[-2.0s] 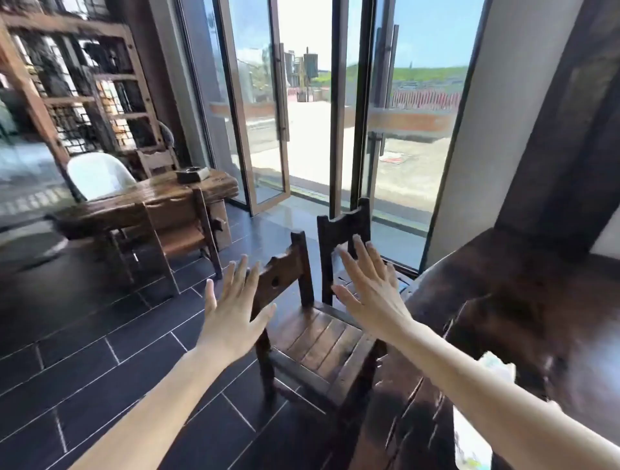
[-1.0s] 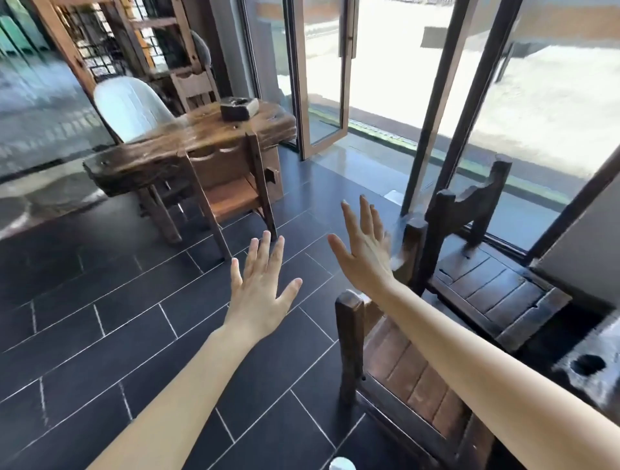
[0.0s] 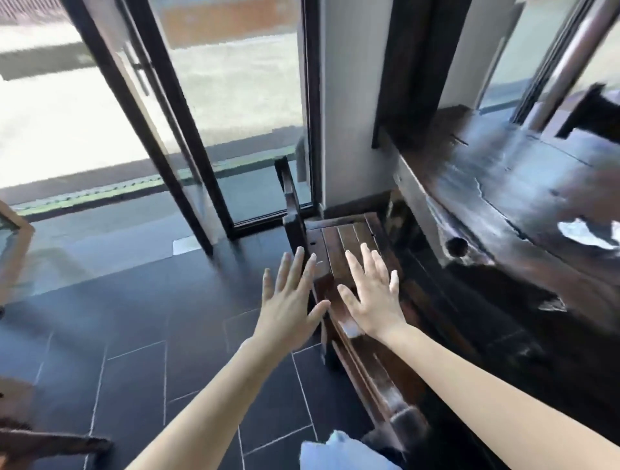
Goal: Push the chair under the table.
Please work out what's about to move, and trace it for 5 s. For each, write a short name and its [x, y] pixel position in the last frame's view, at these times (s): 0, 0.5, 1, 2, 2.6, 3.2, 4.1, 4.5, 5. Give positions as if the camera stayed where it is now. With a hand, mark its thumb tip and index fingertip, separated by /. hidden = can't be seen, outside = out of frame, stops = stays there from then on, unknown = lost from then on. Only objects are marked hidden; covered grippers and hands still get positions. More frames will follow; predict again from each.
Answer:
dark wooden chair: [383, 363] [383, 363] [383, 363] [389, 361] [413, 338] [414, 335] [414, 334] [421, 325] [422, 318]
left hand: [326, 296]/[311, 251] [351, 289]/[353, 247] [339, 296]/[354, 264] [337, 284]/[337, 287] [347, 264]/[372, 258] [364, 264]/[379, 259] [362, 261]/[383, 259] [379, 243]/[399, 245] [383, 235]/[404, 235]
right hand: [341, 283]/[349, 250] [370, 295]/[388, 269] [386, 400]/[431, 385] [418, 418]/[450, 399] [445, 370]/[472, 361] [448, 371]/[474, 359] [456, 367]/[477, 357] [461, 351]/[481, 341] [455, 336]/[477, 329]

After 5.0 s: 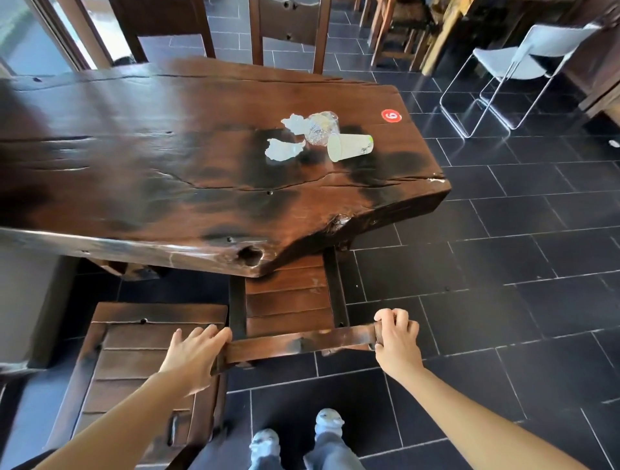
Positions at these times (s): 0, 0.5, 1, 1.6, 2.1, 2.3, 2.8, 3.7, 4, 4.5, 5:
dark wooden chair: [126, 378] [126, 378] [126, 378] [126, 378] [126, 378] [126, 378] [133, 403] [135, 346] [141, 333] [141, 342] [146, 343]
left hand: [214, 369]/[230, 335] [214, 367]/[228, 326] [219, 361]/[204, 308] outside outside outside outside outside outside outside outside
right hand: [378, 344]/[378, 319] [371, 339]/[376, 316] [318, 379]/[333, 340] outside/[188, 469] outside outside outside outside/[99, 427] [128, 425]/[131, 381] [142, 433]/[141, 390] [155, 419]/[151, 387]

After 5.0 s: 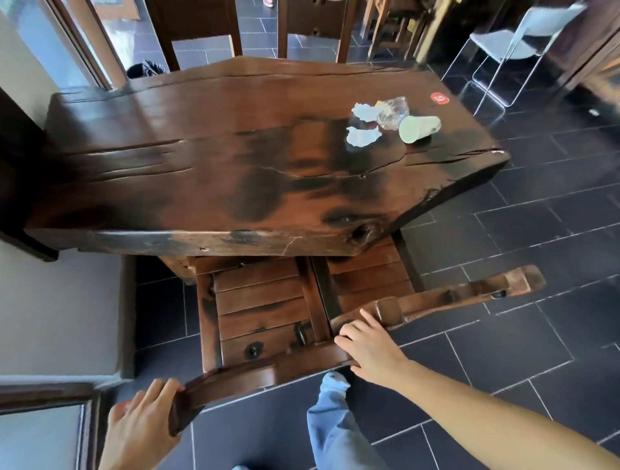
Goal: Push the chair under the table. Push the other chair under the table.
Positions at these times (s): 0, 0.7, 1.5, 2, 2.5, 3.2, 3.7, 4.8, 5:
dark wooden chair: [378, 288] [370, 279] [377, 292] [391, 286] [400, 300] [400, 302] [447, 303] stops
dark wooden chair: [266, 329] [297, 317] stops
left hand: [181, 437]/[182, 402] [344, 340]/[328, 312] [386, 325]/[385, 290] [396, 326]/[394, 308] [405, 349]/[403, 329] [414, 362]/[396, 332] [548, 270]/[532, 232] outside outside
right hand: [358, 374]/[345, 349] [395, 296]/[385, 292] [448, 304]/[433, 284] [460, 306]/[441, 295] [476, 325]/[450, 313] [465, 332]/[450, 313] [541, 292]/[538, 256] outside outside

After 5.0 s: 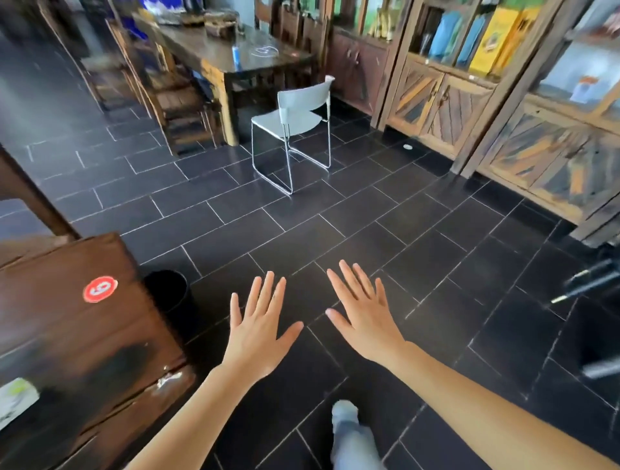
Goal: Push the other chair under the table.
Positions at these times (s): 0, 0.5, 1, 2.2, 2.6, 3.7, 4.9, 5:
brown wooden chair: [34, 213] [34, 213] [34, 213] [34, 213] [34, 213] outside outside outside
left hand: [301, 314]/[281, 271] [216, 179]/[192, 159] [147, 126]/[118, 117] outside outside outside outside outside
right hand: [328, 306]/[330, 270] [248, 176]/[243, 155] [167, 126]/[156, 110] outside outside outside outside outside

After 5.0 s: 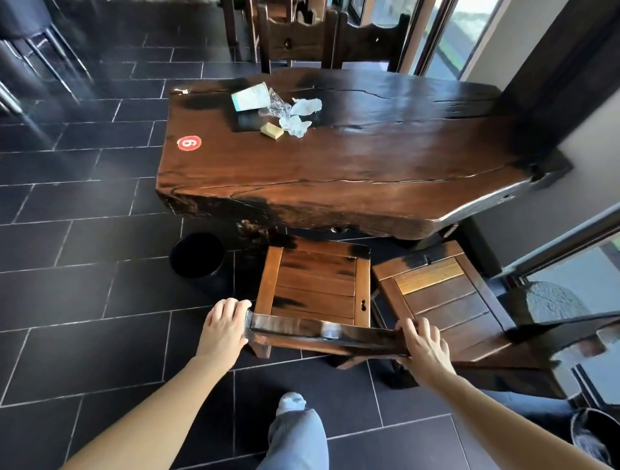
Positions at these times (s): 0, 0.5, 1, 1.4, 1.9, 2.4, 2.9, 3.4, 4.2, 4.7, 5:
brown wooden chair: [312, 298] [319, 292] [320, 295] [323, 294] [325, 289] stops
brown wooden chair: [457, 315] [457, 315] [457, 315] [457, 315] [457, 315] [457, 315] [457, 315] [457, 315] [472, 316] [465, 287] [462, 273]
left hand: [242, 355]/[245, 314] [261, 351]/[262, 312] [270, 331]/[271, 308] [281, 338]/[277, 309] [278, 330]/[280, 300] [385, 311]/[368, 272] [505, 304]/[488, 259] [587, 381]/[552, 335] [559, 411]/[542, 346] [505, 324]/[512, 284] [474, 295]/[481, 267]
right hand: [395, 352]/[397, 326] [408, 329]/[412, 296] [415, 328]/[416, 297] [423, 325]/[422, 292] [426, 312]/[425, 283] [426, 313]/[423, 279] [507, 283]/[511, 251] outside/[615, 292] outside [611, 298]/[604, 271] [592, 285]/[594, 267]

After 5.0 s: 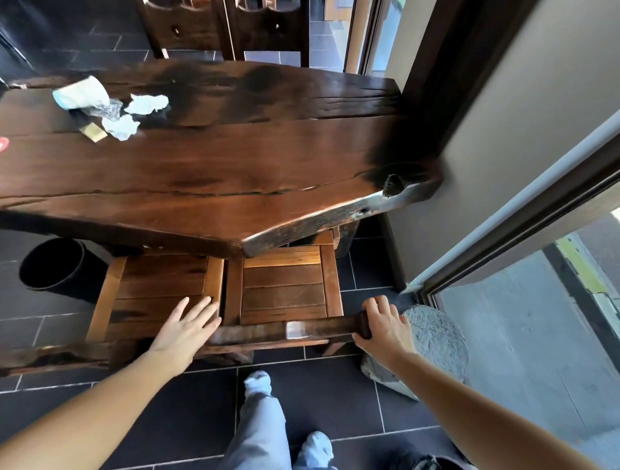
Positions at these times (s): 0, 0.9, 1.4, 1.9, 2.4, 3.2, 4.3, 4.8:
brown wooden chair: [284, 300] [269, 294] [261, 294] [254, 300] [252, 308] [150, 350] hidden hidden
left hand: [194, 345]/[222, 308] [167, 352]/[199, 299] [176, 346]/[191, 312] [172, 365]/[192, 329] [176, 368]/[176, 328] outside outside outside
right hand: [353, 335]/[365, 313] [345, 325]/[355, 302] [348, 334]/[354, 308] [346, 351]/[357, 324] [341, 333]/[358, 316] outside outside outside

